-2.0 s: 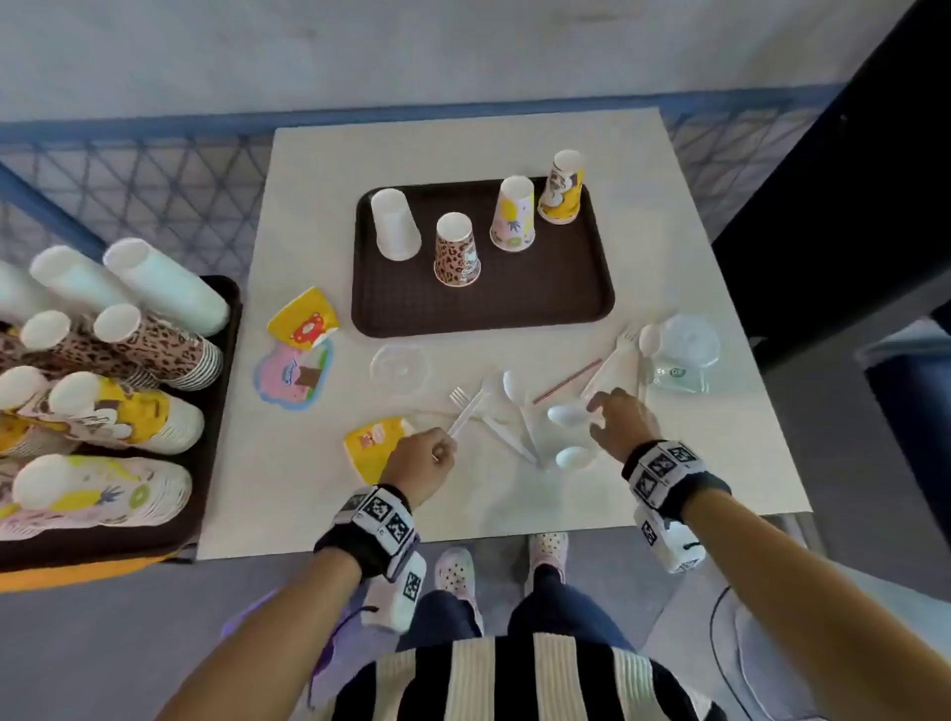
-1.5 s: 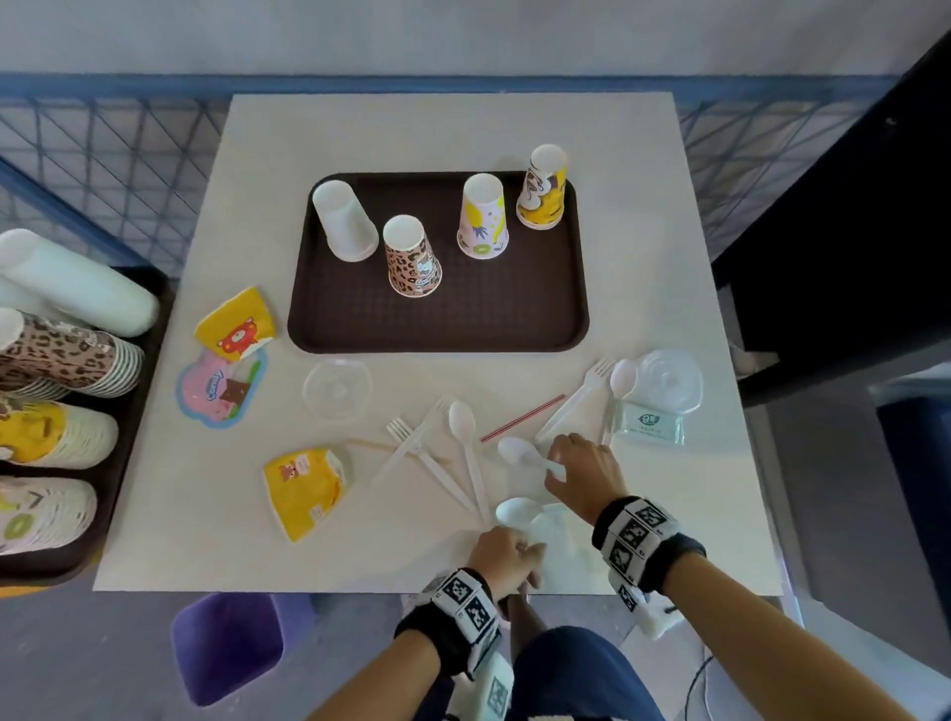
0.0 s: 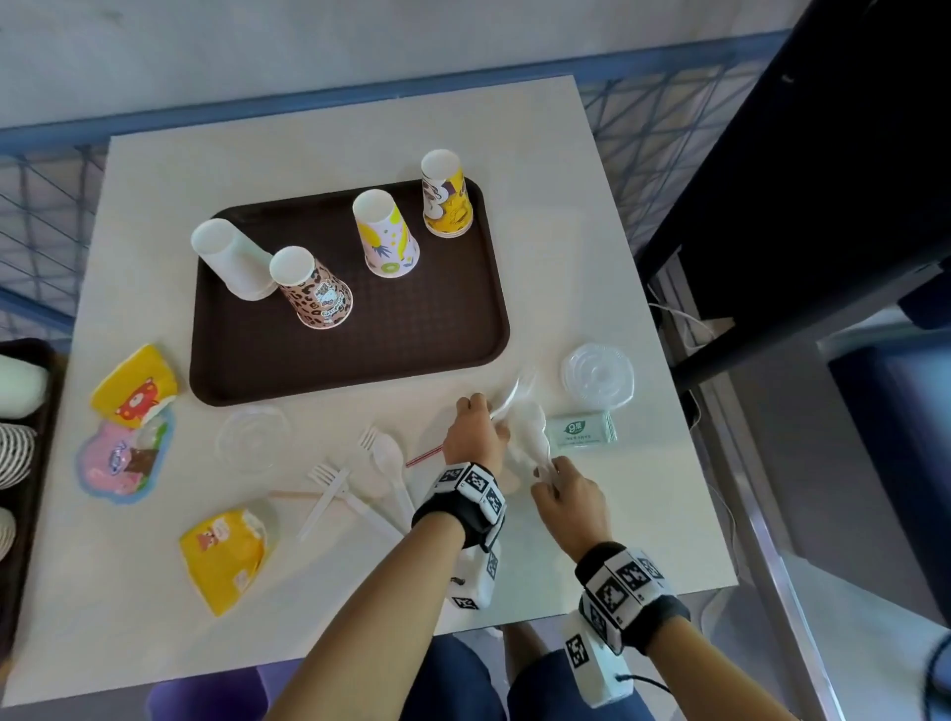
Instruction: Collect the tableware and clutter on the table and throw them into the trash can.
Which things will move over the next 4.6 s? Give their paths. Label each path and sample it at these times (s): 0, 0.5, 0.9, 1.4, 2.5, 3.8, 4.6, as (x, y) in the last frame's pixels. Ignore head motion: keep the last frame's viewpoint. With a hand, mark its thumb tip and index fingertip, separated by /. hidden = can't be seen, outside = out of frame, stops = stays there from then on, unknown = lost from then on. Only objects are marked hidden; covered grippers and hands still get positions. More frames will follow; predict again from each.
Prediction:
white plastic spoons and forks: (535, 439) (446, 450) (396, 467) (428, 450) (538, 413) (434, 441) (305, 492)
white plastic cutlery bunch: (504, 401) (340, 488) (344, 489) (353, 503) (445, 428) (347, 467) (193, 532)
red straw: (425, 455) (425, 455) (425, 455) (425, 455) (447, 432) hidden hidden
left hand: (504, 418)/(486, 408) (355, 511)/(347, 511) (373, 499)/(348, 516) (359, 535)/(353, 554) (430, 440)/(417, 418) (348, 495)/(335, 491) (203, 546)/(210, 556)
right hand: (542, 484)/(545, 480) (453, 487)/(459, 495) (385, 489)/(418, 471) (435, 483)/(447, 487) (520, 427)/(530, 455) (422, 469)/(436, 477) (320, 492)/(334, 483)

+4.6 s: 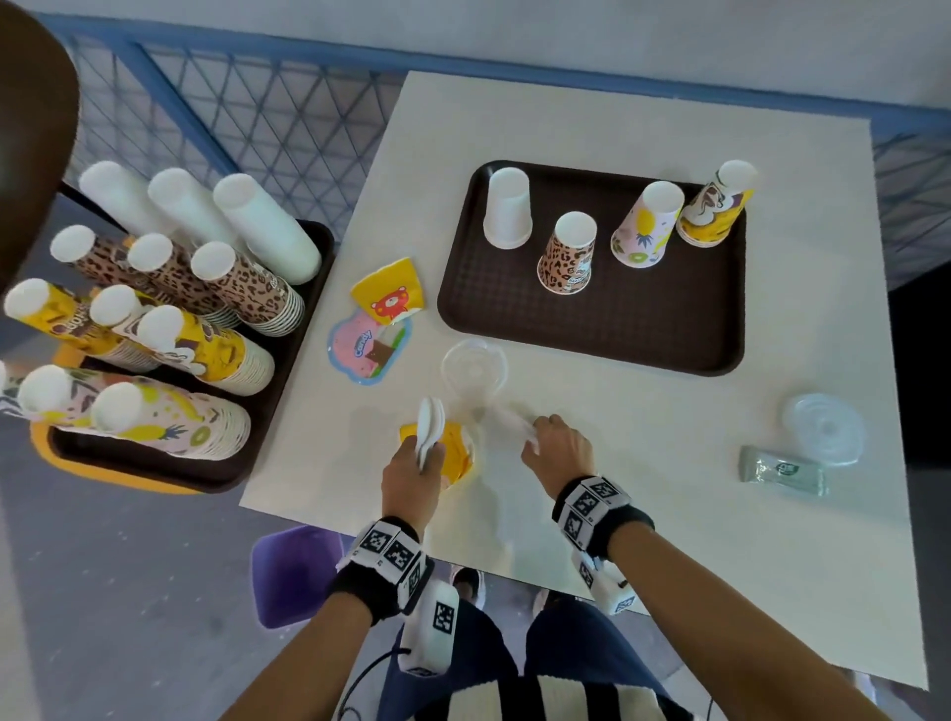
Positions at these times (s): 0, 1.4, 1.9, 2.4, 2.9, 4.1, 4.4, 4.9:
white plastic spoons and forks: (513, 431) (894, 510) (916, 437) (847, 411) (768, 431) (665, 425) (741, 457) (803, 467)
white plastic cutlery bunch: (429, 428) (840, 516) hidden hidden hidden hidden hidden hidden
pale green packet: (783, 471) (783, 471) (764, 474) (642, 454) (495, 383) (529, 344) (649, 419) (716, 459)
clear round plastic lid: (474, 369) (474, 369) (474, 369) (474, 369) (474, 369) (568, 350) (677, 440) hidden
translucent white plastic lid: (823, 430) (823, 430) (823, 430) (802, 435) (711, 450) (599, 419) (599, 419) (729, 476)
left hand: (439, 443)/(437, 454) (848, 486)/(831, 490) (756, 520)/(755, 477) (648, 461)/(634, 445) (499, 395)/(482, 409) (539, 348)/(535, 344) (652, 426)/(638, 407) (728, 456)/(706, 404)
right hand: (530, 436)/(537, 433) (853, 488)/(849, 501) (880, 452)/(884, 452) (826, 430)/(853, 429) (730, 448)/(758, 462) (616, 422)/(619, 423) (693, 456)/(704, 466) (769, 467)/(771, 478)

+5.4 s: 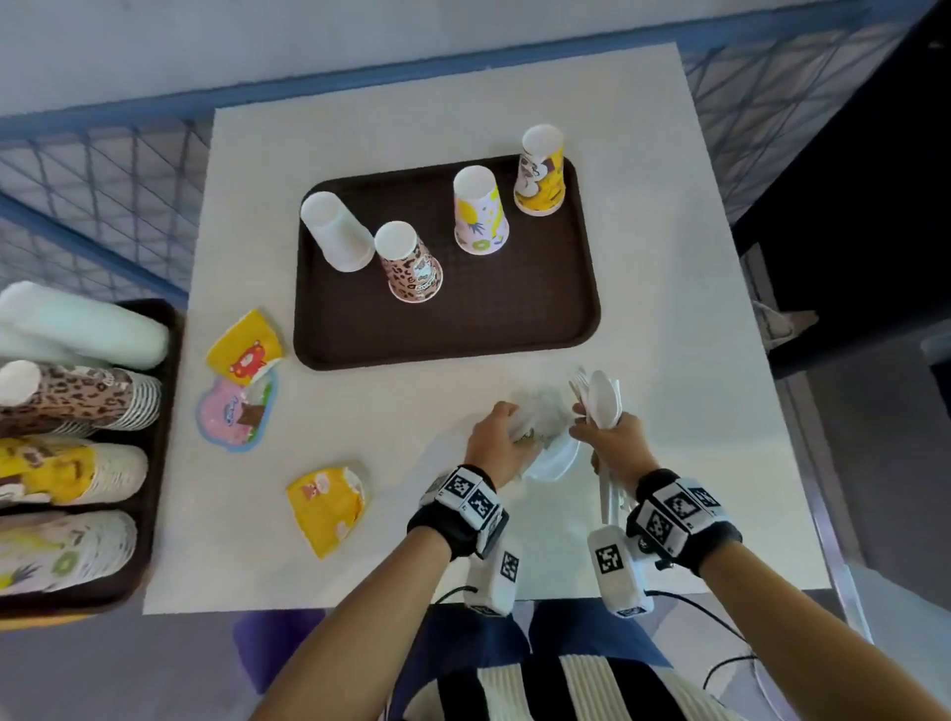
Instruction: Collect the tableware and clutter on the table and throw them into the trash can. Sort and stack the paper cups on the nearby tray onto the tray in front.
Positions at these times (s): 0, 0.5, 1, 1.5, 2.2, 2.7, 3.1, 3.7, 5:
white plastic spoons and forks: (602, 407) (470, 420) (408, 382) (330, 319) (361, 329) (315, 420) (209, 575) (236, 605) (324, 589)
pale green packet: (532, 422) (323, 502) (289, 469) (206, 403) (227, 445) (172, 581) hidden hidden hidden
translucent white plastic lid: (550, 449) (356, 508) (331, 464) (265, 394) (288, 435) (209, 580) outside (178, 707) (299, 615)
flattened yellow paper cup: (327, 507) (307, 494) (309, 514) (231, 436) (264, 472) hidden hidden hidden hidden
flattened yellow cup with red bear: (245, 348) (245, 348) (245, 348) (247, 347) (292, 369) (255, 502) (190, 664) (245, 653) (327, 632)
pink and blue cartoon lid: (236, 412) (236, 412) (236, 412) (257, 427) (285, 449) (251, 574) hidden hidden hidden
left hand: (541, 435)/(519, 409) (320, 515)/(327, 499) (291, 480)/(279, 467) (199, 410)/(217, 414) (225, 452)/(220, 465) (167, 579)/(190, 591) outside outside (217, 683)/(225, 669)
right hand: (574, 429)/(574, 421) (410, 457)/(426, 447) (323, 413)/(345, 396) (223, 350)/(270, 335) (254, 357)/(265, 361) (194, 499)/(213, 494) outside/(89, 692) outside/(138, 694) (205, 677)/(215, 665)

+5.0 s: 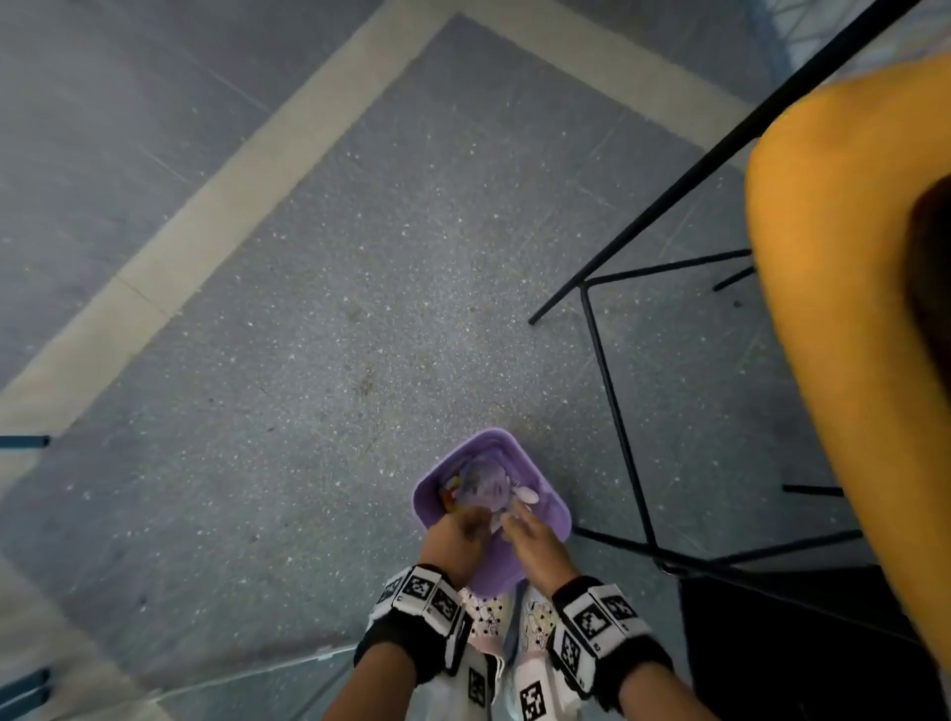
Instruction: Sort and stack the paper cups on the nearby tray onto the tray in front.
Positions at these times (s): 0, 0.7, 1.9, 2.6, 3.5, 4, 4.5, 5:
left hand: (488, 529)/(494, 516) (847, 687)/(944, 674) outside outside unknown
right hand: (502, 517)/(501, 503) outside outside unknown

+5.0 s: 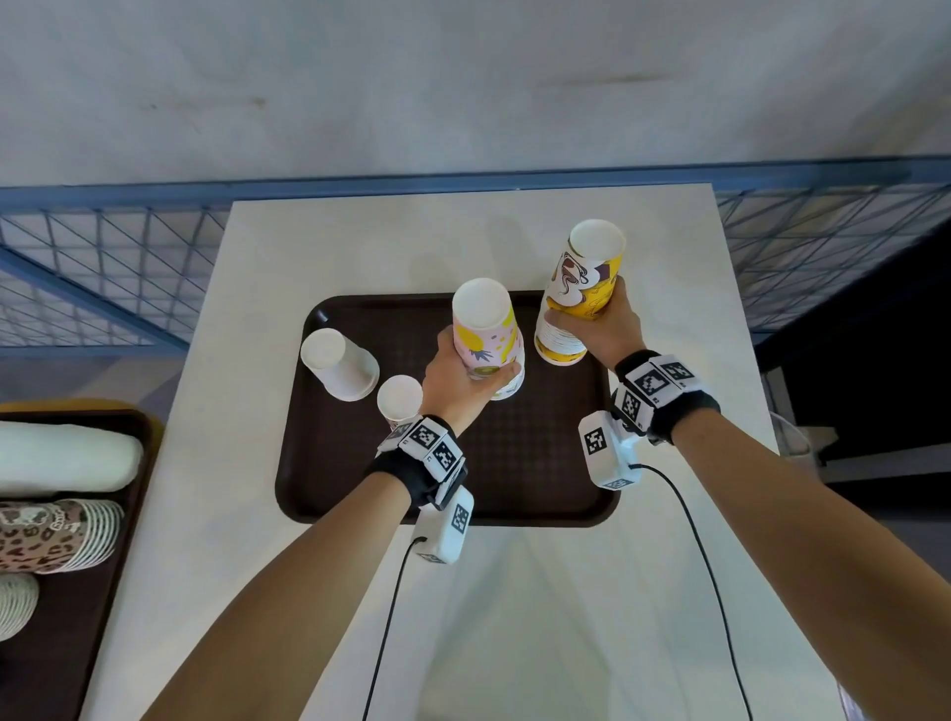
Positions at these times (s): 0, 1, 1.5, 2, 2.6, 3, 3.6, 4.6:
pink pineapple-print cup stack: (487, 332) (489, 360) stops
yellow cartoon cup stack: (581, 285) (559, 342) stops
pink patterned cup stack: outside outside outside outside outside outside outside (464, 259)
yellow and white cartoon cup stack: (15, 605) (15, 605) (15, 605) outside (51, 586) (48, 601) (155, 549) (638, 223)
left hand: (514, 365)/(467, 328) (71, 552)/(79, 530) outside outside outside outside outside (512, 323)/(461, 270)
right hand: (549, 313)/(589, 279) (163, 504)/(173, 478) outside outside outside outside (31, 667)/(84, 581) (575, 267)/(653, 231)

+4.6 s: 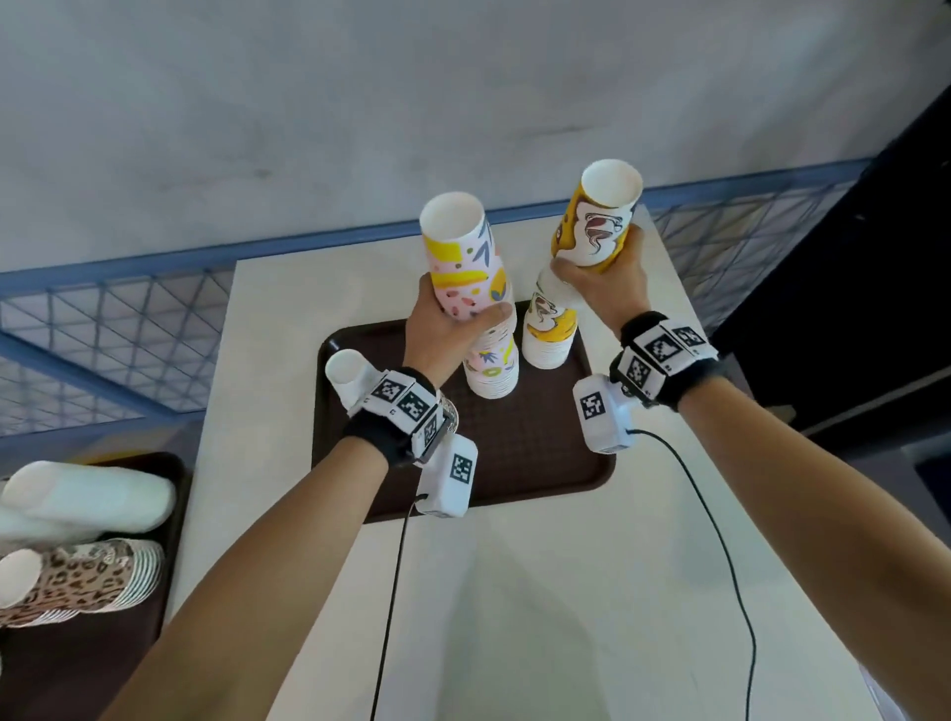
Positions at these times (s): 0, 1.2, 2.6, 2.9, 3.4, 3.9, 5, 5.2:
pink patterned cup stack: (467, 268) (487, 311) hidden hidden hidden (494, 298) stops
yellow and white cartoon cup stack: (593, 227) (558, 278) hidden hidden hidden (577, 281) stops
leopard-print cup stack: hidden hidden outside outside (39, 660) (76, 613) (423, 390) (426, 410)
leopard-print cup stack: hidden hidden (71, 576) (91, 573) (96, 578) (191, 532) (438, 288) (413, 316)
left hand: (513, 304)/(464, 277) (510, 348)/(442, 311) outside outside (52, 672)/(3, 658) (95, 636)/(63, 612) (440, 413)/(407, 376) (439, 423)/(408, 380)
right hand: (552, 262)/(605, 232) (525, 314)/(575, 279) (26, 626)/(66, 544) (50, 624)/(93, 547) (60, 635)/(100, 551) (149, 597)/(189, 516) (395, 351)/(445, 288) (380, 366)/(425, 306)

